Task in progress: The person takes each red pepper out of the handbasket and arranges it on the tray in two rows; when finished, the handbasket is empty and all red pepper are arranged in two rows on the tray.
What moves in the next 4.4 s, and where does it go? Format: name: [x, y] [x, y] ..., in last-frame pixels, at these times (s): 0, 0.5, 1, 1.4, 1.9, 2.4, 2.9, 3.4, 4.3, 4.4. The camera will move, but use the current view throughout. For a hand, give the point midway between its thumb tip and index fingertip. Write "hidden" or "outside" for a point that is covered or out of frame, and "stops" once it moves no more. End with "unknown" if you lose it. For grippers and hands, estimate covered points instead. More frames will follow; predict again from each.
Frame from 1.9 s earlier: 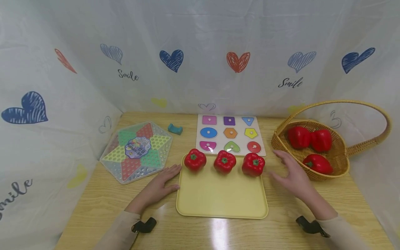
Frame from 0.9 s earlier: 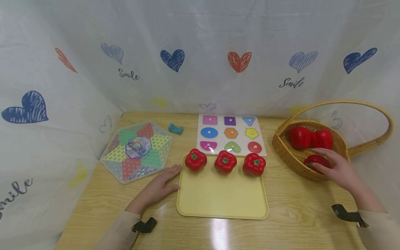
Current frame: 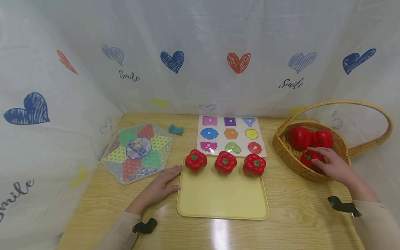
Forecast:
red bell pepper: [312, 160] [313, 159] [314, 158] [314, 157] [313, 155] [310, 152] [295, 156] [268, 169] [225, 182] [222, 183]
right hand: [309, 157] [310, 157] [313, 156] [312, 154] [312, 152] [309, 150] [292, 156] [263, 169] [218, 185] [215, 186]

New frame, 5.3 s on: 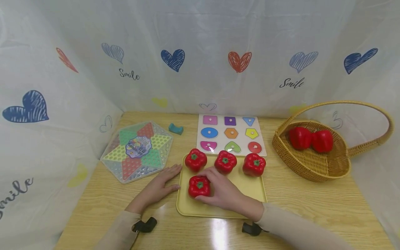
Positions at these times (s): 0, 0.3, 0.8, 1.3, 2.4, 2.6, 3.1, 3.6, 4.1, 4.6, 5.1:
red bell pepper: [301, 138] [301, 138] [301, 138] [301, 138] [301, 138] [301, 138] [301, 138] [301, 138] [299, 136] [296, 143] [300, 146]
right hand: [193, 189] [191, 189] [192, 189] [196, 189] [235, 169] [246, 163] [272, 147] [295, 135] [298, 131] [297, 136] [302, 143]

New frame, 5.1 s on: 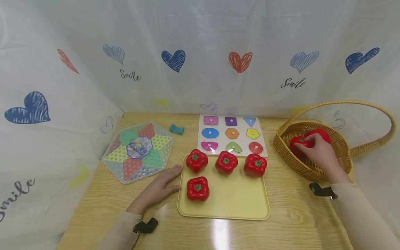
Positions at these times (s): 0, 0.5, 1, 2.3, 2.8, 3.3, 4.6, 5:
red bell pepper: [301, 147] [304, 148] [304, 150] [305, 149] [285, 161] [262, 176] [230, 190] [230, 190]
right hand: [303, 143] [303, 143] [303, 144] [303, 145] [281, 158] [256, 174] [223, 189] [225, 190]

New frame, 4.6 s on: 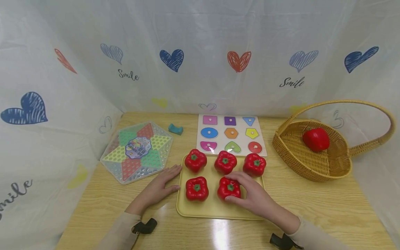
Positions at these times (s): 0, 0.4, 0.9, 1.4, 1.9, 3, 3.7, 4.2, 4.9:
red bell pepper: [316, 140] [316, 140] [316, 140] [316, 140] [316, 140] [315, 139] [314, 143] [314, 148] [317, 150]
right hand: [222, 190] [224, 190] [234, 183] [251, 170] [278, 148] [313, 130] [313, 139] [311, 145] [313, 150]

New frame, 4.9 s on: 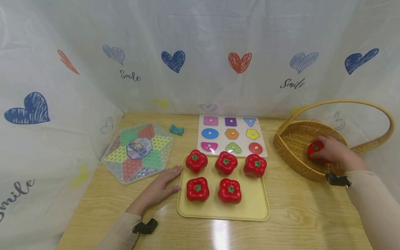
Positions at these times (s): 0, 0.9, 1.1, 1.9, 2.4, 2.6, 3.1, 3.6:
red bell pepper: [317, 151] [316, 148] [315, 148] [308, 157] [286, 176] [277, 183] [261, 192] [258, 192]
right hand: [314, 151] [312, 144] [311, 144] [307, 157] [282, 178] [273, 184] [257, 193] [254, 193]

